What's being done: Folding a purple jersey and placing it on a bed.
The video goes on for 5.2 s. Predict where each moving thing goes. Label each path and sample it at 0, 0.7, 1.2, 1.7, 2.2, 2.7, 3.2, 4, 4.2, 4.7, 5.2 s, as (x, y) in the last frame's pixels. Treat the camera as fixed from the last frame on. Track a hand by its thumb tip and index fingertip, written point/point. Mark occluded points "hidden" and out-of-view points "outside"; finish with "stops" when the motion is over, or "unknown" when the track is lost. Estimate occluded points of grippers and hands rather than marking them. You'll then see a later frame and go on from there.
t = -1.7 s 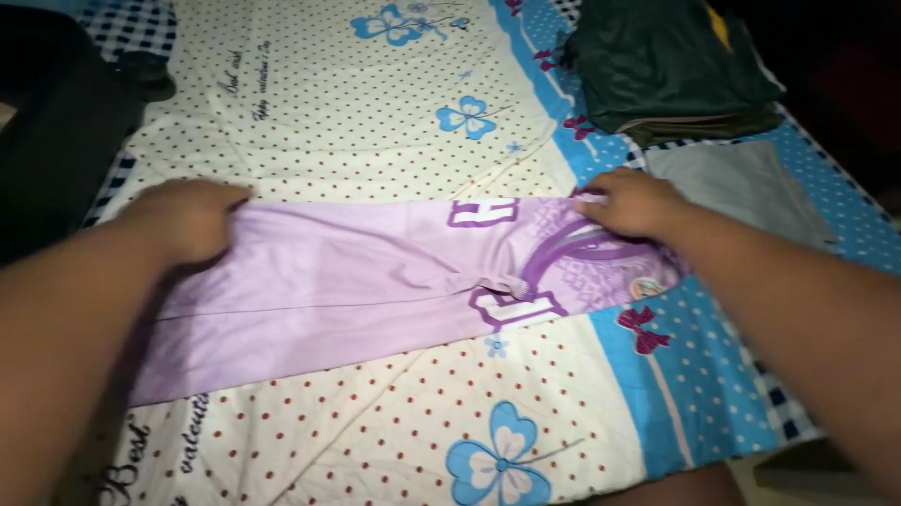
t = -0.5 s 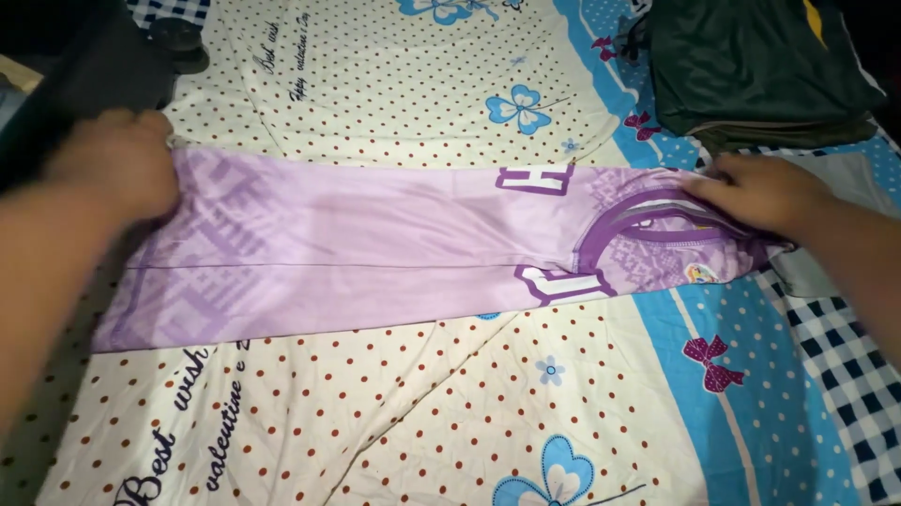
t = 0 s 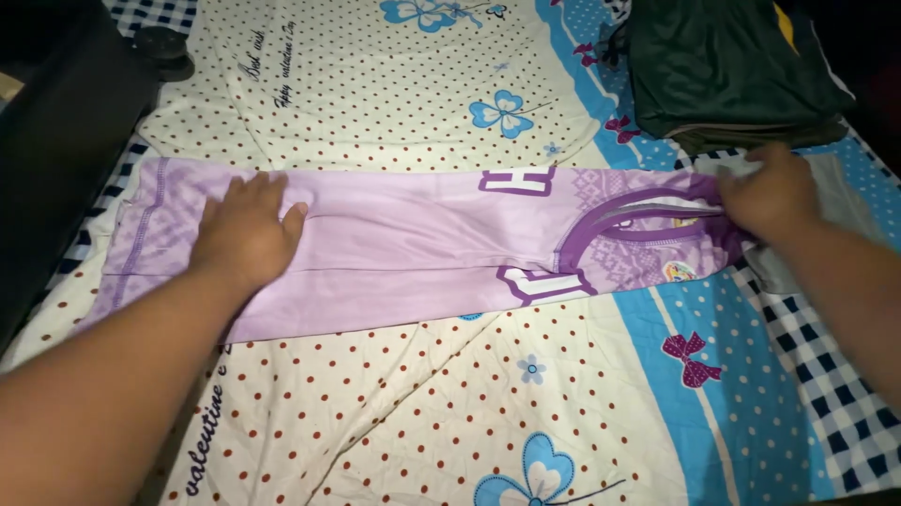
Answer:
purple jersey: (420, 249) (434, 251) (434, 251) (434, 251) (434, 251) (434, 251) (434, 251) (434, 251) (434, 251) (399, 257) (399, 257)
left hand: (289, 204)/(269, 171) (321, 220)/(256, 173) (267, 213)/(199, 182) (384, 230)/(344, 186) (259, 213)/(207, 181) (314, 218)/(308, 198) (254, 200)/(200, 168) (281, 242)/(227, 204) (346, 236)/(287, 199) (533, 195)/(488, 152) (496, 167)/(470, 152)
right hand: (716, 173)/(752, 156) (597, 194)/(615, 165) (453, 232)/(475, 184) (455, 230)/(479, 183) (575, 203)/(592, 167) (490, 198)/(492, 177) (427, 222)/(452, 173) (461, 296)/(461, 245) (614, 256)/(648, 226) (714, 209)/(749, 222) (712, 158)/(737, 148)

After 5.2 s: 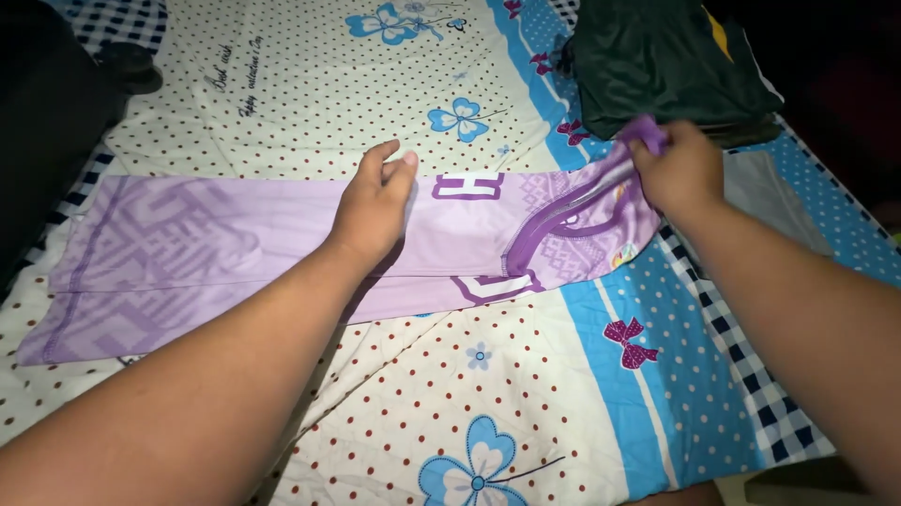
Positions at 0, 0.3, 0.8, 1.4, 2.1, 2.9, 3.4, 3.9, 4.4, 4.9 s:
purple jersey: (352, 253) (315, 250) (307, 241) (307, 250) (381, 236) (387, 242) (382, 246) (375, 245) (375, 245) (366, 247)
left hand: (412, 158)/(399, 147) (349, 135)/(395, 160) (366, 190)/(384, 186) (316, 210)/(289, 179) (350, 206)/(329, 168) (411, 245)/(380, 233) (394, 204)/(376, 188) (451, 243)/(421, 186) (348, 218)/(310, 183) (229, 234)/(166, 245)
right hand: (631, 148)/(655, 138) (443, 145)/(461, 122) (503, 198)/(521, 192) (483, 212)/(505, 180) (537, 196)/(548, 168) (472, 249)/(484, 203) (469, 220)/(483, 183) (466, 233)/(481, 187) (463, 233)/(480, 189) (433, 230)/(467, 187)

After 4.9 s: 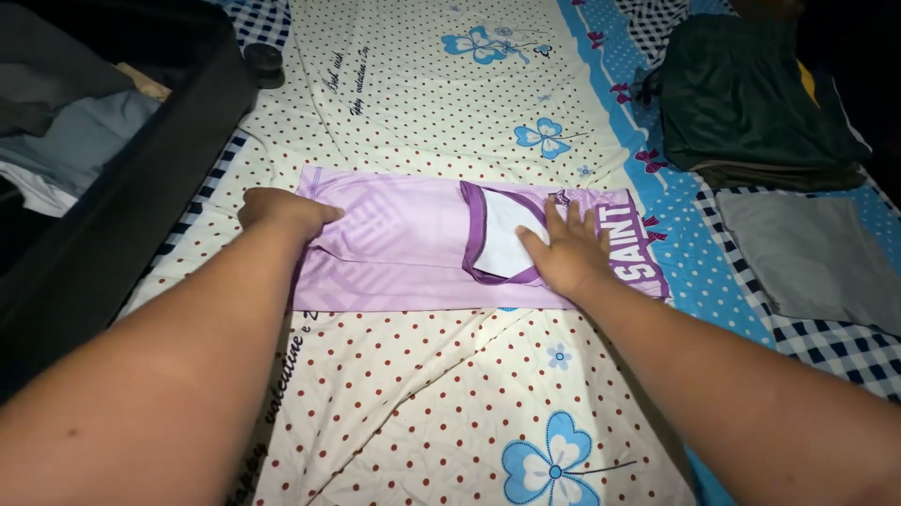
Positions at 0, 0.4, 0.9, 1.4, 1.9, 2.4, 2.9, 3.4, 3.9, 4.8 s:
purple jersey: (458, 243) (461, 242) (520, 243) (525, 241) (520, 243) (535, 248) stops
left hand: (340, 216)/(282, 219) (345, 205)/(330, 192) (476, 180)/(473, 179) (431, 245)/(404, 210) (469, 288)/(444, 221) (475, 249)/(451, 204) (511, 262)/(488, 201) (503, 285)/(473, 206) unknown
right hand: (520, 235)/(552, 199) (506, 236)/(535, 199) (505, 242)/(528, 205) (486, 226)/(519, 202) (497, 232)/(521, 196) (513, 256)/(520, 210) (519, 229)/(522, 186) (514, 276)/(521, 217) (513, 277)/(523, 216) (627, 232)/(645, 231)

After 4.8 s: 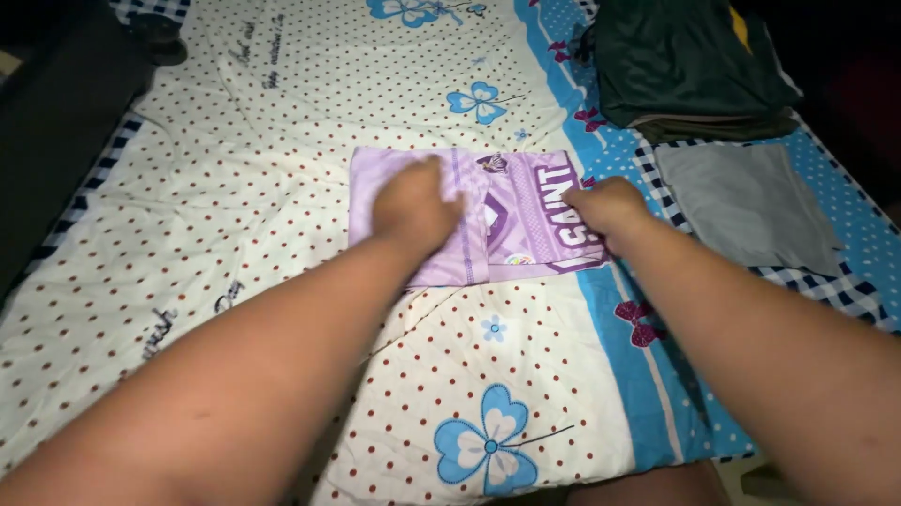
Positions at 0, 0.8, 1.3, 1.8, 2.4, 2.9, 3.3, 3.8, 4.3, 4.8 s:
purple jersey: (472, 215) (461, 211) (438, 217) (432, 214) (423, 222) (417, 219) (422, 219) (429, 212) (431, 214) (423, 217)
left hand: (468, 200)/(438, 178) (444, 193)/(424, 182) (421, 159)/(410, 160) (456, 201)/(430, 169) (459, 235)/(430, 209) (467, 231)/(439, 212) (474, 176)/(425, 184) (455, 160)/(425, 169) (424, 160)/(414, 158) (417, 150)/(407, 147)
right hand: (566, 193)/(586, 192) (512, 159)/(506, 158) (456, 212)/(448, 194) (448, 158)/(448, 153) (458, 212)/(461, 220) (444, 220)/(438, 216) (461, 181)/(455, 178) (467, 188)/(445, 176) (452, 189)/(439, 169) (431, 178)/(422, 171)

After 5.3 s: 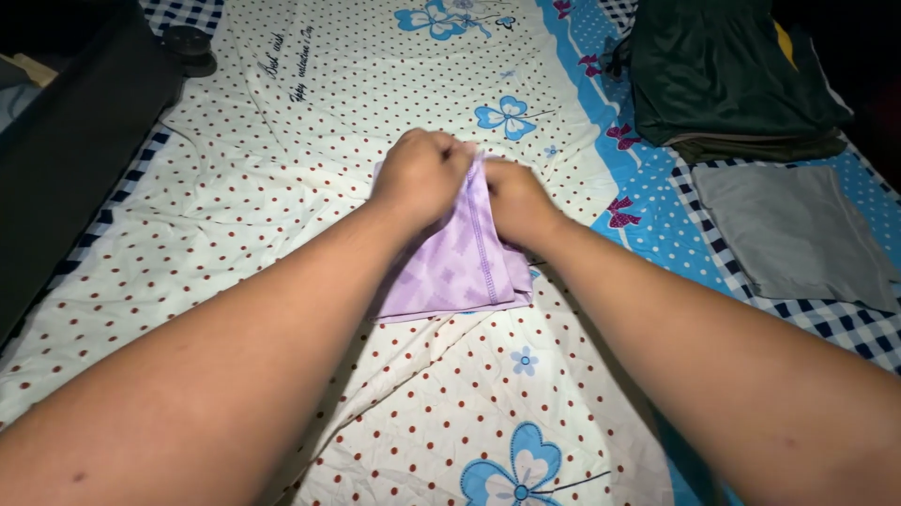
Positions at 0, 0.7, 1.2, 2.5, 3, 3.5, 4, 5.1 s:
purple jersey: (453, 239) (445, 253) (446, 256) stops
left hand: (472, 152)/(461, 159) (492, 310)/(475, 259) (483, 273)/(474, 263) (413, 270)/(365, 229) (473, 243)/(448, 189) (450, 241)/(410, 185) (453, 249)/(411, 188) (451, 252)/(409, 188)
right hand: (472, 192)/(463, 186) (500, 300)/(490, 273) (506, 287)/(498, 269) (506, 248)/(536, 211) (479, 229)/(483, 189) (477, 231)/(484, 191) (499, 186)/(500, 167) (496, 262)/(495, 206)

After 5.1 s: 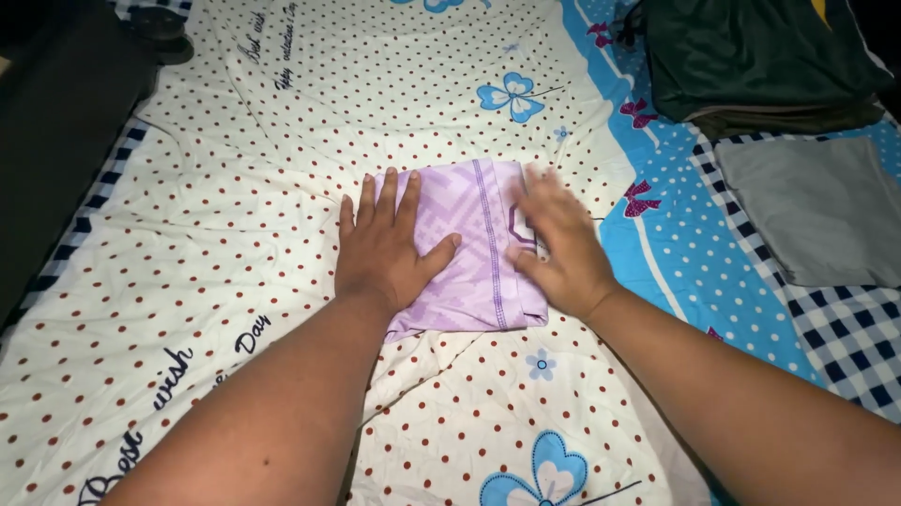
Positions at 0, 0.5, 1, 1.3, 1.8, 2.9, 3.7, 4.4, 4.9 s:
purple jersey: (458, 249) (458, 249) (458, 249) (458, 249) (458, 249) (461, 247) (475, 106) (472, 247) (459, 242)
left hand: (457, 238)/(410, 171) (459, 231)/(413, 164) (466, 241)/(455, 186) (479, 303)/(441, 210) (441, 285)/(406, 205) (433, 239)/(399, 244) (419, 113)/(406, 81) (418, 208)/(420, 191) (484, 260)/(453, 198)
right hand: (505, 249)/(504, 188) (532, 214)/(527, 182) (464, 220)/(465, 182) (486, 250)/(504, 198) (547, 271)/(557, 201) (502, 223)/(539, 206) (514, 117)/(524, 79) (551, 207)/(525, 174) (463, 194)/(477, 160)

